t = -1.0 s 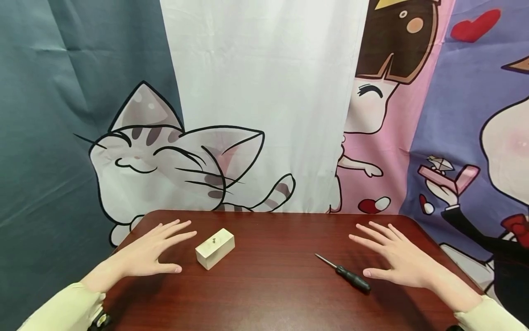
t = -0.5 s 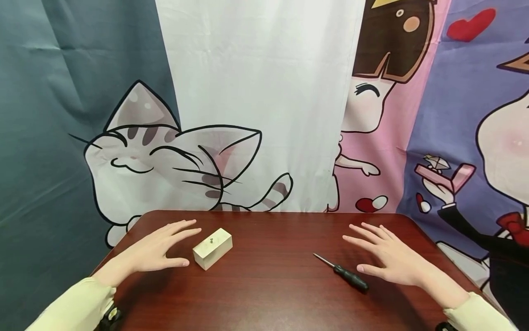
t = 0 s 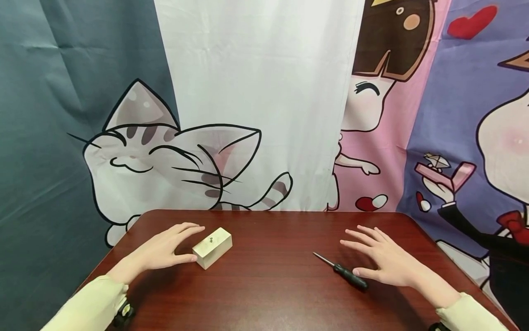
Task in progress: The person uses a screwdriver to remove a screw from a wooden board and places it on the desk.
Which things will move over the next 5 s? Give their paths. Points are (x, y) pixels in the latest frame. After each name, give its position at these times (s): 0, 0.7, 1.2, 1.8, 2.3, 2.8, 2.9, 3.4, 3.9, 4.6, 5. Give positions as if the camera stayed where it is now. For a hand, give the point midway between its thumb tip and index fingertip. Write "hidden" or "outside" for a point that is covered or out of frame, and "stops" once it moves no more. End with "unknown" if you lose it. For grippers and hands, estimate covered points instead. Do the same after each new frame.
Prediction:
pale wooden block: (212, 248) (212, 248) (212, 248) (213, 247) (214, 247) (221, 249) (222, 249) (226, 250) (233, 252) (248, 254) (254, 256)
black-handled screwdriver: (343, 272) (343, 272) (343, 272) (343, 272) (342, 271) (344, 269) (344, 268) (344, 262) (339, 251) (335, 242) (328, 235)
small metal screw: (212, 240) (212, 240) (212, 240) (212, 240) (212, 239) (219, 240) (220, 241) (224, 243) (232, 244) (247, 246) (253, 248)
left hand: (199, 244) (203, 245) (205, 249) (204, 252) (205, 252) (211, 252) (212, 253) (215, 252) (221, 254) (235, 255) (243, 256)
right hand: (347, 259) (343, 266) (341, 272) (351, 281) (353, 281) (357, 278) (357, 277) (356, 270) (348, 254) (338, 237) (334, 227)

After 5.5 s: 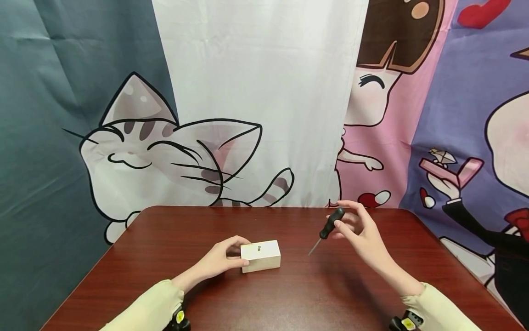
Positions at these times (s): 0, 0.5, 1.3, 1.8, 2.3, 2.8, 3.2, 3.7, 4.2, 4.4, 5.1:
pale wooden block: (260, 257) (268, 260) (275, 265) (279, 268) (280, 269) (281, 270) stops
black-handled screwdriver: (327, 229) (324, 227) (304, 226) (295, 229) (295, 231) (294, 231) stops
small metal screw: (259, 248) (267, 252) (273, 256) (277, 260) (279, 261) stops
left hand: (249, 256) (257, 259) (263, 263) (267, 265) (268, 265) (269, 267) stops
right hand: (336, 215) (332, 213) (310, 212) (301, 215) (301, 217) (298, 217) (290, 218) (289, 220) (288, 221) (290, 217) (289, 216)

